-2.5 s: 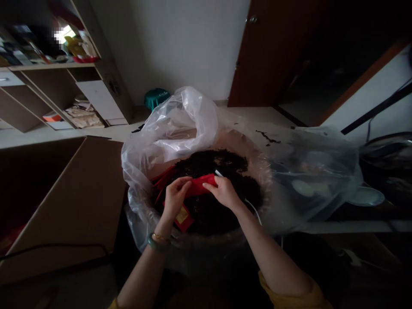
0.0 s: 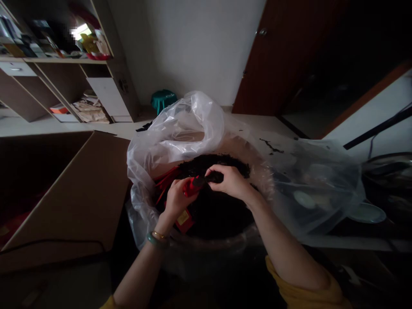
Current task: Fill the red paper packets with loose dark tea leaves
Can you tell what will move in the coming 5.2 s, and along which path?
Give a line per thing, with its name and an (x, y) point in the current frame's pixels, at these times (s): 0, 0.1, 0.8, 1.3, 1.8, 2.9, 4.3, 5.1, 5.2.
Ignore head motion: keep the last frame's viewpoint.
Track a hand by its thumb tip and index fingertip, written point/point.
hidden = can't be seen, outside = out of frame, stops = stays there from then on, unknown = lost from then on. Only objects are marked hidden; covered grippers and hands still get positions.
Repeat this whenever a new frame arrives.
left hand: (195, 192)/(193, 179) (195, 192)/(192, 178) (194, 191)/(190, 177) (192, 188)/(185, 176) (190, 188)/(183, 175) (194, 190)/(187, 177) (195, 190)/(194, 184) (202, 196)/(199, 187) (204, 199)/(200, 190)
right hand: (210, 183)/(205, 179) (205, 183)/(199, 178) (197, 181)/(183, 166) (199, 224)/(188, 207) (199, 203)/(195, 197) (194, 183)/(190, 179) (188, 177)/(196, 177) (193, 175)/(197, 176) (193, 178)/(198, 182)

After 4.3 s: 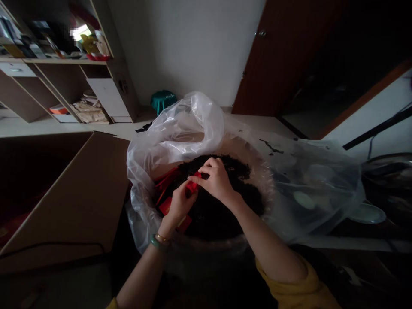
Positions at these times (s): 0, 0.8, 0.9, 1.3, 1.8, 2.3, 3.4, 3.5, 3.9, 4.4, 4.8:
red paper packet: (192, 186) (195, 188) (196, 191) (197, 199) (203, 190) (200, 190) (199, 194) stops
black corded heat sealer: hidden hidden hidden hidden hidden (225, 185) (209, 179) stops
left hand: (196, 190)/(194, 184) (202, 196)/(199, 187) (204, 199)/(200, 190) (207, 200)/(201, 193) (214, 194)/(207, 188) (210, 196)/(205, 189) stops
right hand: (189, 177)/(197, 177) (194, 176)/(198, 177) (193, 179)/(198, 183) (194, 193)/(206, 195) (208, 169)/(208, 165) (224, 195)/(224, 186) (208, 185)/(208, 180) stops

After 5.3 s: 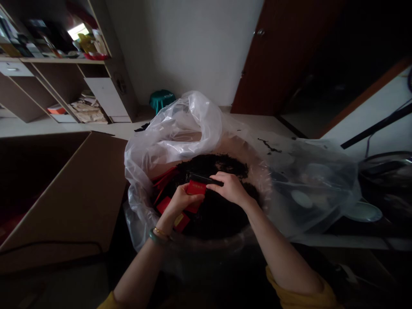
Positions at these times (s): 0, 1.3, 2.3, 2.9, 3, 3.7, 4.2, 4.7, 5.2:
red paper packet: (195, 195) (195, 200) (194, 199) (184, 208) (155, 210) stops
red paper packet: hidden hidden hidden hidden (165, 179) (192, 185) (197, 188) (197, 199) (190, 200)
black corded heat sealer: (205, 179) (204, 183) (220, 181) stops
left hand: (206, 195)/(201, 190) (199, 180)/(198, 178) (193, 178)/(192, 188) (168, 180)/(170, 179) (163, 186)/(165, 183) (194, 183)/(190, 180) (193, 186)/(191, 186) (196, 189)/(198, 188) (188, 192)/(184, 178)
right hand: (207, 185)/(206, 180) (202, 187)/(200, 181) (216, 185)/(219, 179) (190, 191)/(189, 191) (185, 194)/(184, 187) (202, 188)/(198, 181) (211, 192)/(208, 185) (202, 185)/(195, 175) (196, 187)/(192, 188)

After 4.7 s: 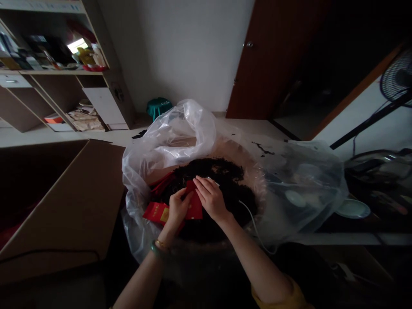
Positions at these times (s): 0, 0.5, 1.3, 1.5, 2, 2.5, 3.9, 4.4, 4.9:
red paper packet: (194, 202) (186, 203) (185, 206) (186, 206) (188, 197) (199, 198) (201, 198) (200, 200) (194, 196)
left hand: (193, 192)/(194, 191) (185, 196)/(181, 182) (182, 190)/(183, 190) (183, 190)/(184, 190) (185, 192)/(186, 188) (197, 194)/(198, 195) (196, 205)/(202, 188) (195, 205)/(200, 189) (194, 201)/(195, 186)
right hand: (198, 188)/(190, 178) (192, 190)/(189, 192) (191, 190)/(187, 178) (191, 191)/(185, 183) (196, 189)/(194, 188) (200, 202)/(197, 198) unknown

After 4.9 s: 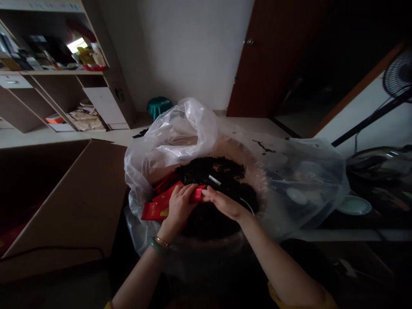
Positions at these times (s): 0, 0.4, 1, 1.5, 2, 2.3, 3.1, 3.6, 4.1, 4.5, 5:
red paper packet: (196, 194) (186, 193) (181, 191) (178, 190) (182, 189) (184, 186) (186, 186) (186, 187) (179, 185) stops
left hand: (196, 199)/(197, 185) (191, 196)/(188, 184) (187, 193)/(181, 181) (187, 192)/(180, 179) (188, 191)/(182, 179) (192, 188)/(184, 177) (191, 189)/(185, 179) (189, 191)/(182, 177) (186, 188)/(176, 176) stops
right hand: (209, 184)/(195, 193) (206, 203)/(203, 190) (185, 192)/(181, 173) (183, 191)/(181, 186) (194, 176)/(192, 174) (187, 180)/(182, 171) (187, 179)/(188, 184) (185, 180)/(186, 184) (190, 169)/(192, 165) (181, 182)/(179, 179) (185, 183)/(181, 180)

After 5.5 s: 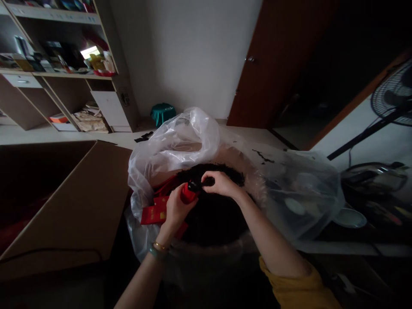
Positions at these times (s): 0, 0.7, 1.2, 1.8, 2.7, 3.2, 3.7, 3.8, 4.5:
red paper packet: (189, 193) (194, 193) (191, 194) (197, 190) (197, 196) (198, 199) (195, 200) stops
left hand: (195, 198)/(187, 184) (199, 197)/(192, 184) (200, 197)/(193, 186) (199, 198)/(199, 198) (207, 207)/(200, 200) (207, 209)/(202, 199) (203, 211)/(199, 199) (202, 211)/(198, 200) (200, 210)/(195, 202)
right hand: (204, 188)/(202, 183) (199, 188)/(191, 185) (202, 193)/(195, 186) (198, 178)/(203, 184) (197, 194)/(195, 188) (196, 197)/(195, 196) (199, 202)/(200, 203) (201, 201)/(201, 202) (205, 200)/(201, 204)

